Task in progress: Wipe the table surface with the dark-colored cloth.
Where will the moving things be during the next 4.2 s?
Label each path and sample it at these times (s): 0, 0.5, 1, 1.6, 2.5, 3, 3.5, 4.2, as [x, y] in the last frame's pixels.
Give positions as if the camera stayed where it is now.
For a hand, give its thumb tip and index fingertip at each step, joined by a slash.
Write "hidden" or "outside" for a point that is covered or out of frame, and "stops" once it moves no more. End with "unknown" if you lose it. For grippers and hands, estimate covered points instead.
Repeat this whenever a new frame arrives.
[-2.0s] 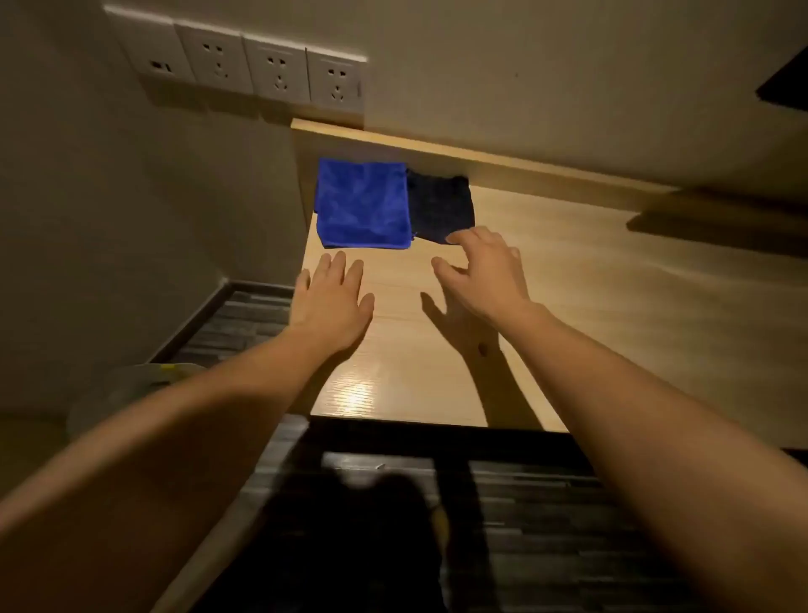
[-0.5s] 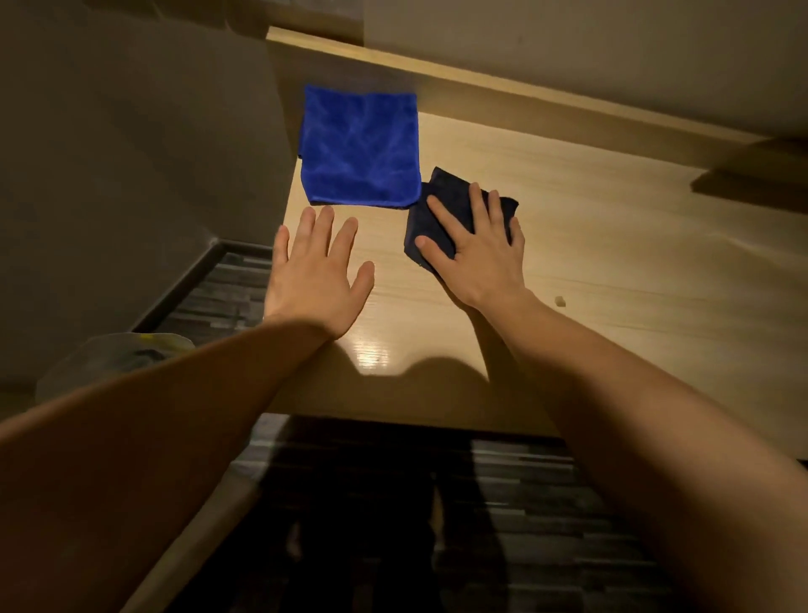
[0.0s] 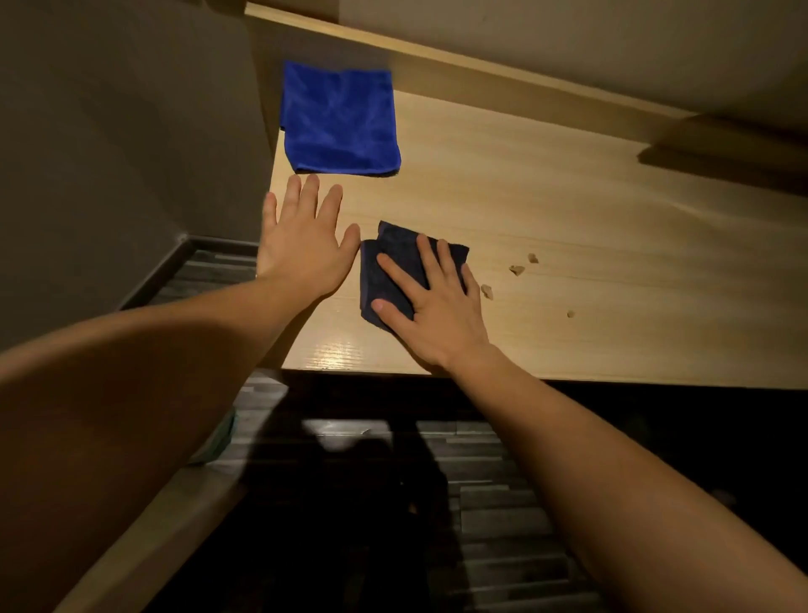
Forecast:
dark navy cloth: [410, 274] [395, 360] [507, 179] [488, 132] [480, 324] [552, 320] [547, 140] [562, 221]
left hand: [351, 220]/[332, 184] [397, 229]/[386, 194] [427, 223]/[401, 186] [427, 226]/[400, 185] [426, 226]/[402, 198] [486, 236]/[459, 201] [488, 238]/[459, 199] [493, 238]/[463, 198]
right hand: [380, 297]/[387, 251] [393, 381]/[383, 361] [511, 161]/[497, 165] [474, 152]/[464, 128] [477, 351]/[458, 320] [557, 311]/[533, 294] [549, 142]/[536, 135] [556, 241]/[538, 214]

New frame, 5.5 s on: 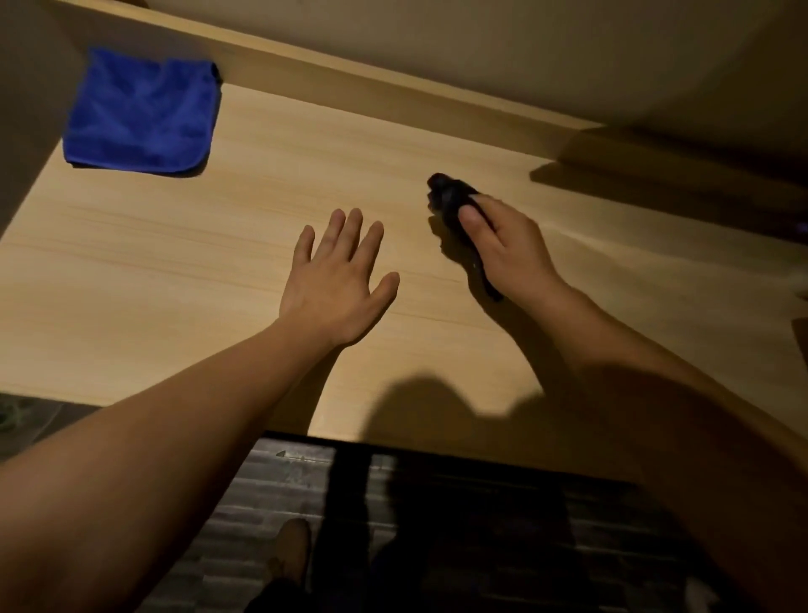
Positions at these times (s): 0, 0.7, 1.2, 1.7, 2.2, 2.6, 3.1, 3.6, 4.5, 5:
dark navy cloth: [457, 217] [460, 202] [443, 343] [446, 425] [525, 190] [525, 166] [519, 256] [507, 380] [584, 195] [591, 216]
left hand: [393, 269]/[374, 217] [396, 269]/[376, 216] [390, 268]/[373, 213] [463, 264]/[448, 215] [469, 266]/[447, 218] [470, 266]/[447, 218] [472, 268]/[448, 219] [468, 267]/[447, 221] [537, 282]/[519, 233] [537, 283]/[518, 234]
right hand: [466, 207]/[451, 205] [441, 227]/[436, 193] [431, 380]/[422, 330] [463, 431]/[441, 424] [529, 196]/[518, 192] [516, 183]/[507, 158] [508, 283]/[497, 248] [502, 418]/[489, 373] [592, 205]/[577, 196] [567, 239]/[570, 199]

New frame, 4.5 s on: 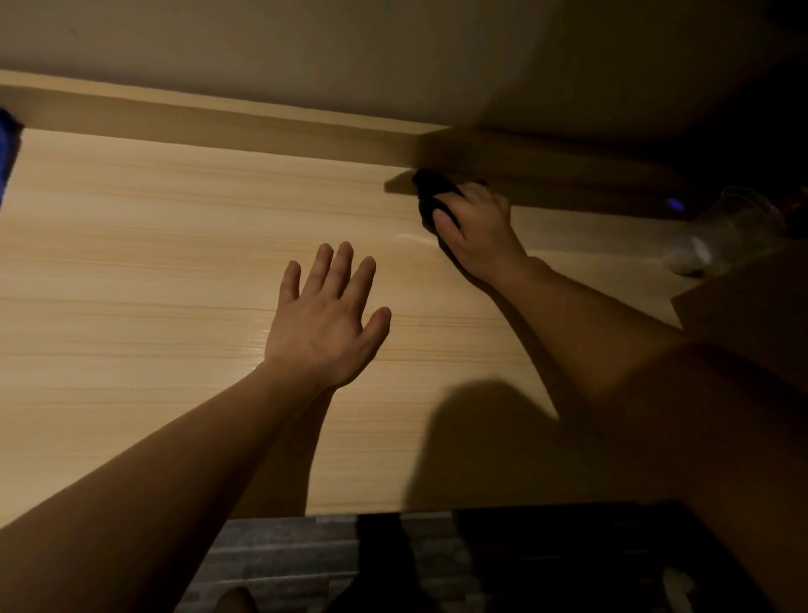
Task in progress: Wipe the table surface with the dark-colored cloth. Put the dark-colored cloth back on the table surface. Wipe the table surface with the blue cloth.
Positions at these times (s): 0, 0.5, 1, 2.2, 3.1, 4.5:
dark navy cloth: [439, 201] [446, 221] [465, 347] [151, 355] [53, 180] [53, 180]
bright blue cloth: [6, 147] [6, 147] [6, 147] [6, 147] [20, 198] outside
left hand: [385, 301]/[367, 250] [385, 302]/[367, 251] [386, 306]/[367, 254] [80, 313]/[155, 301] outside outside
right hand: [442, 211]/[434, 203] [420, 249]/[423, 207] [437, 386]/[437, 330] [116, 333]/[197, 246] [79, 185]/[132, 176] [58, 286]/[130, 240]

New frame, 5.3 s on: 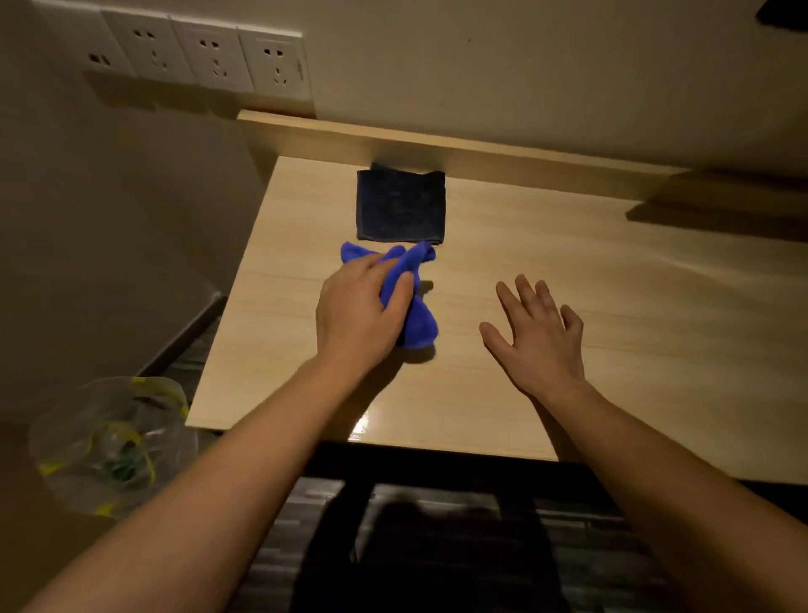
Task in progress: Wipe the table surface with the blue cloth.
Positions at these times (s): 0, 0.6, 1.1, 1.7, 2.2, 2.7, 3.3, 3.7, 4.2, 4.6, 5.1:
bright blue cloth: [394, 293] [416, 278] [421, 366] [531, 379] [517, 210] [500, 216] [520, 327] [537, 422] [595, 379] [570, 227] [590, 257]
left hand: [401, 272]/[401, 265] [450, 295]/[437, 252] [445, 373]/[433, 325] [492, 353]/[492, 336] [453, 261]/[437, 224] [417, 285]/[402, 247] [417, 285]/[400, 250] [450, 310]/[445, 275] [495, 315]/[459, 271] stops
right hand: [488, 322]/[506, 285] [490, 321]/[507, 283] [490, 321]/[506, 284] [525, 319]/[538, 286] [520, 268]/[530, 238] [455, 224]/[471, 190] [456, 329]/[477, 279] [470, 402]/[480, 355] [554, 350]/[544, 326] [532, 217]/[539, 197] [524, 259]/[534, 222]

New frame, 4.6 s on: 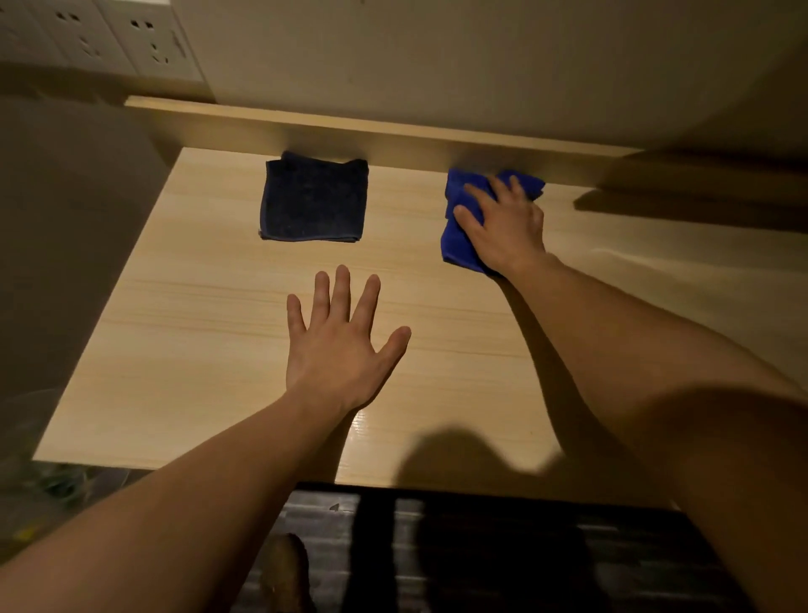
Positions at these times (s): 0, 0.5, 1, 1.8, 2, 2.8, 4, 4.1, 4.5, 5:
bright blue cloth: [485, 219] [495, 252] [507, 400] [571, 314] [564, 247] [580, 250] [624, 445] [649, 420] [630, 240] [637, 239]
left hand: [404, 321]/[372, 269] [402, 320]/[369, 269] [404, 321]/[369, 270] [505, 320]/[489, 272] [509, 321]/[482, 271] [509, 321]/[484, 271] [512, 321]/[484, 270] [517, 321]/[486, 269] stops
right hand: [459, 208]/[471, 185] [447, 256]/[463, 214] [453, 401]/[469, 341] [583, 286]/[575, 269] [557, 234]/[557, 219] [536, 249]/[546, 211] [618, 467]/[606, 425] [652, 414]/[633, 378] [626, 225]/[625, 211] [606, 242]/[614, 207]

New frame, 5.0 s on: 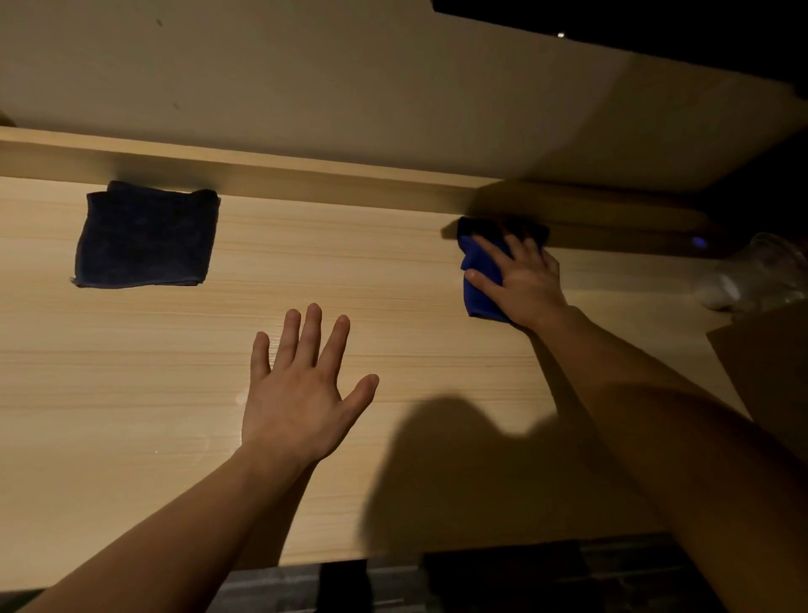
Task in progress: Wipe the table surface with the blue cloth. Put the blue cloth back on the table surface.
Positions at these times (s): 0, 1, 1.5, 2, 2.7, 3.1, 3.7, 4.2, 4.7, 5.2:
bright blue cloth: [499, 268] [544, 487] [566, 312] [546, 266] [591, 429] [599, 530] outside outside outside outside
left hand: [372, 371]/[341, 311] [405, 368]/[378, 309] [478, 376]/[447, 314] [479, 374]/[449, 310] [476, 374]/[446, 314] [470, 402]/[444, 343] outside/[242, 589] outside outside outside
right hand: [470, 272]/[479, 235] [525, 505]/[523, 454] [560, 309]/[557, 286] [521, 268]/[524, 237] [564, 433]/[562, 384] [577, 532]/[575, 491] outside/[172, 541] outside outside/[11, 176] outside/[39, 169]

